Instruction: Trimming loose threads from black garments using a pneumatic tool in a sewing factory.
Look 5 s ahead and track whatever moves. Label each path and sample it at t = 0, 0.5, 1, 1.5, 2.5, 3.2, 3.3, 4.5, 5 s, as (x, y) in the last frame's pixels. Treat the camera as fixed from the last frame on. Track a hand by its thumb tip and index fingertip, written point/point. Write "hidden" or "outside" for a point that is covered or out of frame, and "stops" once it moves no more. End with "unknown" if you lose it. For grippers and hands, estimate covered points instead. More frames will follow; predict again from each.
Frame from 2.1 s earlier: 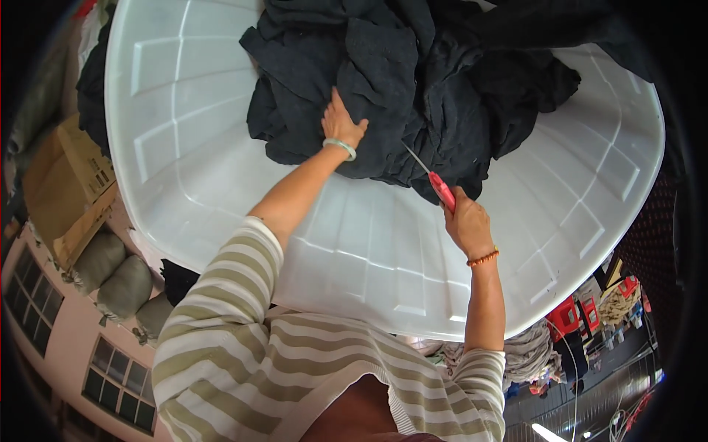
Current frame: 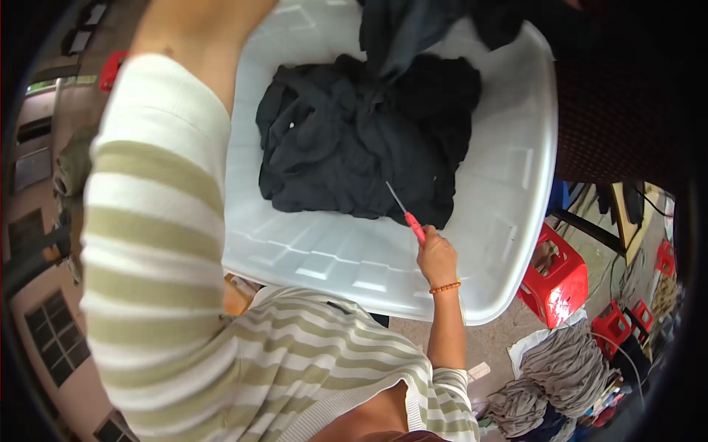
red-handled air blow gun: (415, 227) (400, 225) (384, 203) (387, 214) (386, 205) (366, 134) (365, 138) (319, 144) (319, 186)
black garment: (407, 28) (400, 43) stops
black garment: (326, 133) (326, 133) (307, 140) (307, 140) (310, 140) (303, 142) (303, 141) (305, 140) (305, 147)
right hand: (423, 241)/(423, 234) (414, 237)/(411, 229) (398, 214)/(395, 205) (400, 224)/(397, 215) (399, 215)/(395, 204) (374, 146)/(378, 143) (373, 149)/(378, 146) (331, 150)/(336, 146) (330, 190)/(334, 185)

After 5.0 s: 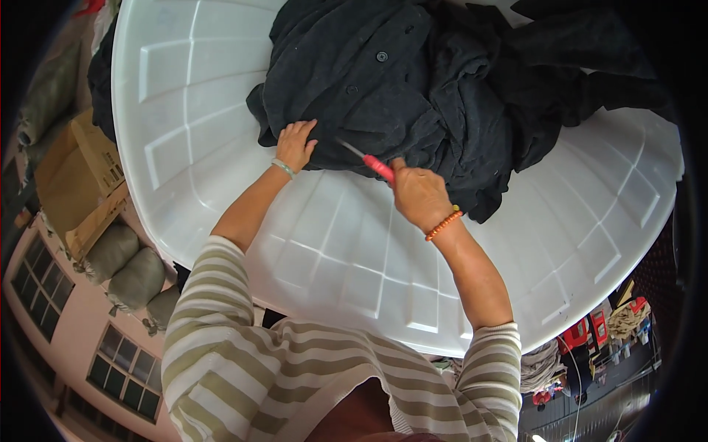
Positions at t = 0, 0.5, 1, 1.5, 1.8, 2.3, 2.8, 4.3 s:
red-handled air blow gun: (378, 168) (426, 98) (422, 103) (411, 183) (445, 206) (448, 226) (475, 253) (459, 234)
black garment: (348, 83) (345, 78) (344, 74) (340, 64) (347, 98) (588, 325) hidden hidden
black garment: hidden hidden hidden hidden hidden (476, 186) (476, 186) (383, 115)
left hand: (316, 139)/(317, 118) (312, 132)/(309, 125) (308, 131)/(302, 124) (297, 111)/(267, 95) (347, 213)/(325, 183) (652, 334)/(676, 190) unknown
right hand: (395, 180)/(401, 173) (442, 124)/(444, 120) (429, 127)/(437, 121) (423, 199)/(427, 191) (450, 221)/(458, 218) (454, 241)/(460, 239) (481, 271)/(485, 265) (471, 252)/(471, 243)

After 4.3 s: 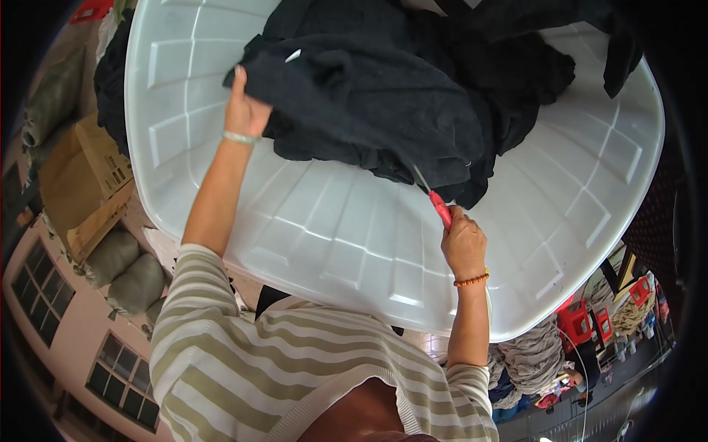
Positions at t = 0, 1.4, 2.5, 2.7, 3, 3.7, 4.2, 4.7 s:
red-handled air blow gun: (439, 207) (462, 216) (408, 95) (440, 53) (394, 83) (435, 107) (390, 94) (390, 126)
black garment: (360, 99) (389, 73) (339, 66) (344, 67) (328, 73) (350, 66) (329, 65) (328, 79)
left hand: (240, 67)/(268, 60) (324, 10)/(326, 22) (333, 74)/(355, 55) (309, 80)/(332, 61) (290, 130)/(309, 109) (358, 32)/(359, 32) (334, 35)/(330, 38) (293, 102)/(260, 82)
right hand: (453, 225)/(452, 215) (471, 235)/(473, 226) (428, 116)/(429, 112) (444, 67)/(457, 69) (404, 98)/(414, 94) (439, 122)/(447, 115) (398, 110)/(409, 103) (398, 143)/(409, 135)

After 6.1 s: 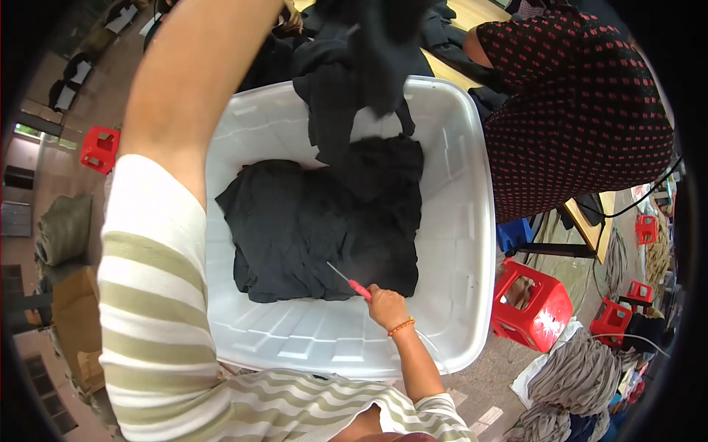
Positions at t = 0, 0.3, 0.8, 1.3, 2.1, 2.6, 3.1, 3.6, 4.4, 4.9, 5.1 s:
red-handled air blow gun: (358, 290) (362, 293) (382, 292) (366, 264) (363, 277) (348, 286) (334, 288) (347, 294) (350, 283) (353, 260) (347, 268)
black garment: (293, 232) (293, 232) (293, 232) (293, 232) (277, 231) (261, 237) (229, 230) (261, 227) (272, 219) stops
right hand: (369, 298)/(373, 296) (376, 300)/(375, 297) (394, 300)/(392, 294) (380, 273)/(378, 267) (373, 283)/(373, 275) (361, 295)/(358, 286) (342, 296)/(342, 288) (355, 300)/(353, 292) (361, 293)/(358, 283) (359, 266)/(359, 258) (356, 275)/(355, 267)

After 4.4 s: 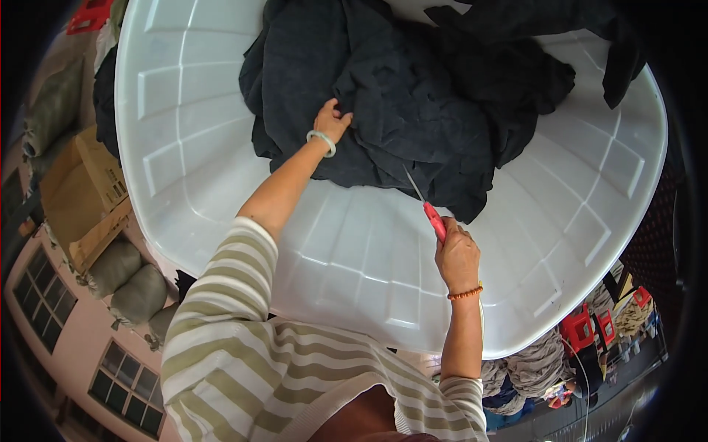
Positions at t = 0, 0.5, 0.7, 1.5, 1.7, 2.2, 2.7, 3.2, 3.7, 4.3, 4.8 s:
red-handled air blow gun: (434, 219) (452, 194) (438, 197) (445, 168) (473, 159) (467, 174) (416, 173) (405, 159) (393, 122) (399, 176) (417, 186)
black garment: (348, 88) (346, 91) (346, 94) (364, 91) (373, 87) (365, 87) (362, 80) (349, 72) (328, 98) (346, 97) (341, 99)
left hand: (352, 118)/(335, 101) (374, 116)/(365, 102) (394, 125)/(386, 109) (411, 114)/(400, 107) (401, 50)/(408, 51) (436, 109)/(424, 100) (369, 84)/(369, 87) (351, 108)/(343, 81) (349, 137)/(347, 117) (361, 154)/(357, 142) (371, 158)/(376, 163)
right hand: (442, 239)/(445, 224) (458, 208)/(462, 197) (447, 215)/(448, 202) (459, 181)/(458, 178) (481, 172)/(483, 166) (474, 188)/(478, 181) (431, 186)/(437, 182) (425, 172)/(428, 170) (406, 133)/(411, 125) (414, 185)/(416, 177) (426, 200)/(426, 191)

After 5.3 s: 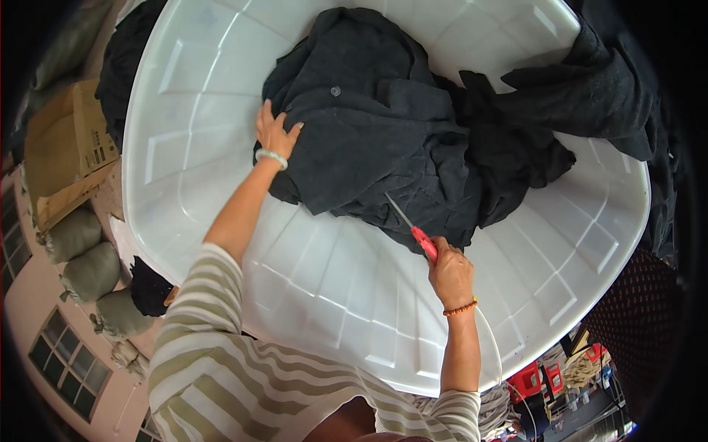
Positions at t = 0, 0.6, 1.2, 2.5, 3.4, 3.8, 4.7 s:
red-handled air blow gun: (424, 242) (405, 268) (435, 301) (315, 315) (353, 343) (400, 343) (424, 269)
black garment: (354, 122) (362, 163) hidden hidden hidden hidden hidden
left hand: (301, 126)/(283, 112) (294, 245)/(298, 209) unknown
right hand: (433, 253)/(435, 243) (417, 281)/(419, 278) (438, 314)/(444, 308) (323, 328)/(330, 321) (357, 354)/(363, 349) (399, 357)/(405, 351) (436, 283)/(438, 277)

